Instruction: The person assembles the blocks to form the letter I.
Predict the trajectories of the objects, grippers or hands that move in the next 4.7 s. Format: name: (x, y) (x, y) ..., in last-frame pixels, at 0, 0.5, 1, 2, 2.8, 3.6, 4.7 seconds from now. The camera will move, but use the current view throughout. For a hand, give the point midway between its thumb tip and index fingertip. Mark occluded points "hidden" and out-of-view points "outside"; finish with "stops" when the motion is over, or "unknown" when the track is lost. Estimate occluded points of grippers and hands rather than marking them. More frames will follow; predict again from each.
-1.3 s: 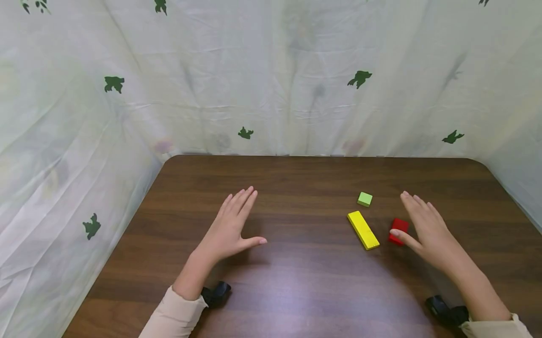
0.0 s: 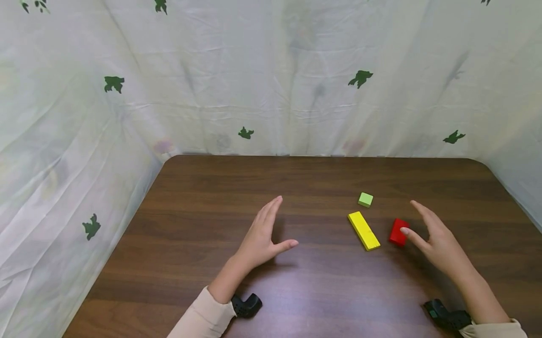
left hand: (282, 218) (294, 221) (308, 224) (334, 231) (349, 231) (353, 229) (358, 228)
right hand: (398, 216) (398, 218) (395, 223) (391, 230) (391, 230) unknown

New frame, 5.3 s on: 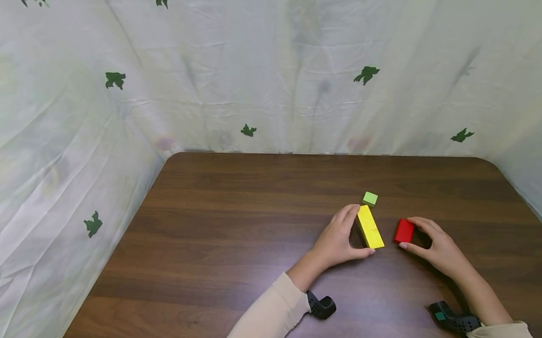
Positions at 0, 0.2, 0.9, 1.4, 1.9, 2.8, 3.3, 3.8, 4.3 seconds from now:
long yellow block: (370, 227) (367, 226) (353, 224) (343, 226) (333, 227) (325, 230) stops
left hand: (358, 227) (354, 227) (341, 226) (331, 225) (322, 226) (313, 230) stops

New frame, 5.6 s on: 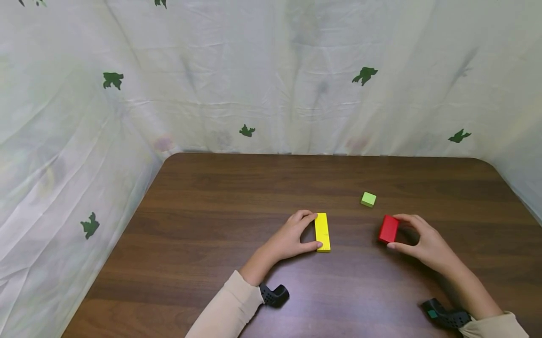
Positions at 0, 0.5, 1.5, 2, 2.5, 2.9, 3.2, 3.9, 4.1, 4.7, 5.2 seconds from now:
red rectangular block: (389, 230) (376, 233) (355, 244) (347, 253) (342, 259) (341, 263) (339, 264) (334, 269) (332, 269) (327, 270) (327, 271)
right hand: (382, 231) (370, 234) (349, 246) (340, 254) (334, 261) (333, 264) (332, 265) (327, 269) (325, 270) (320, 272) (321, 274)

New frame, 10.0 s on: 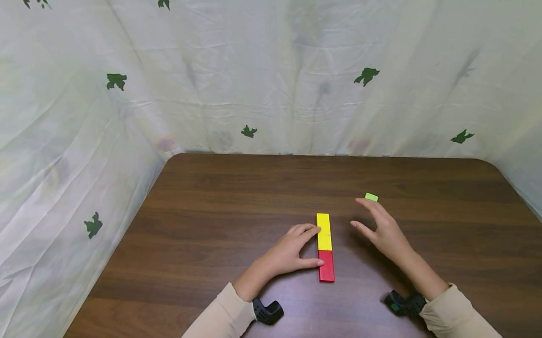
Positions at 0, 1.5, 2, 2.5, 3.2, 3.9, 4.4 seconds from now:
small light green block: (371, 198) (370, 200) (369, 201) (367, 199) (362, 198) (352, 199) (345, 200)
right hand: (347, 214) (362, 199) (362, 201) (360, 199) (355, 199) (345, 201) (338, 201)

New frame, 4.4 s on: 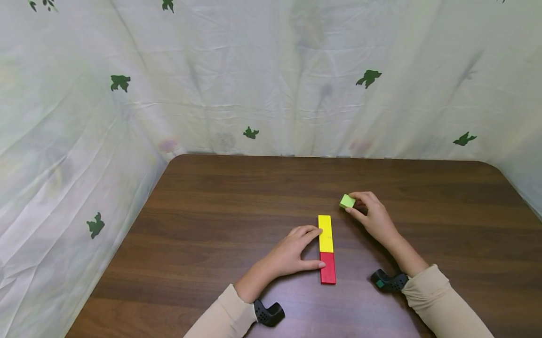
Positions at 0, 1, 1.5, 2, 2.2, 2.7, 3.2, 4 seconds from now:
small light green block: (347, 202) (336, 203) (332, 203) (329, 203) (327, 204) (325, 205) stops
right hand: (340, 203) (328, 204) (325, 204) (322, 204) (321, 204) stops

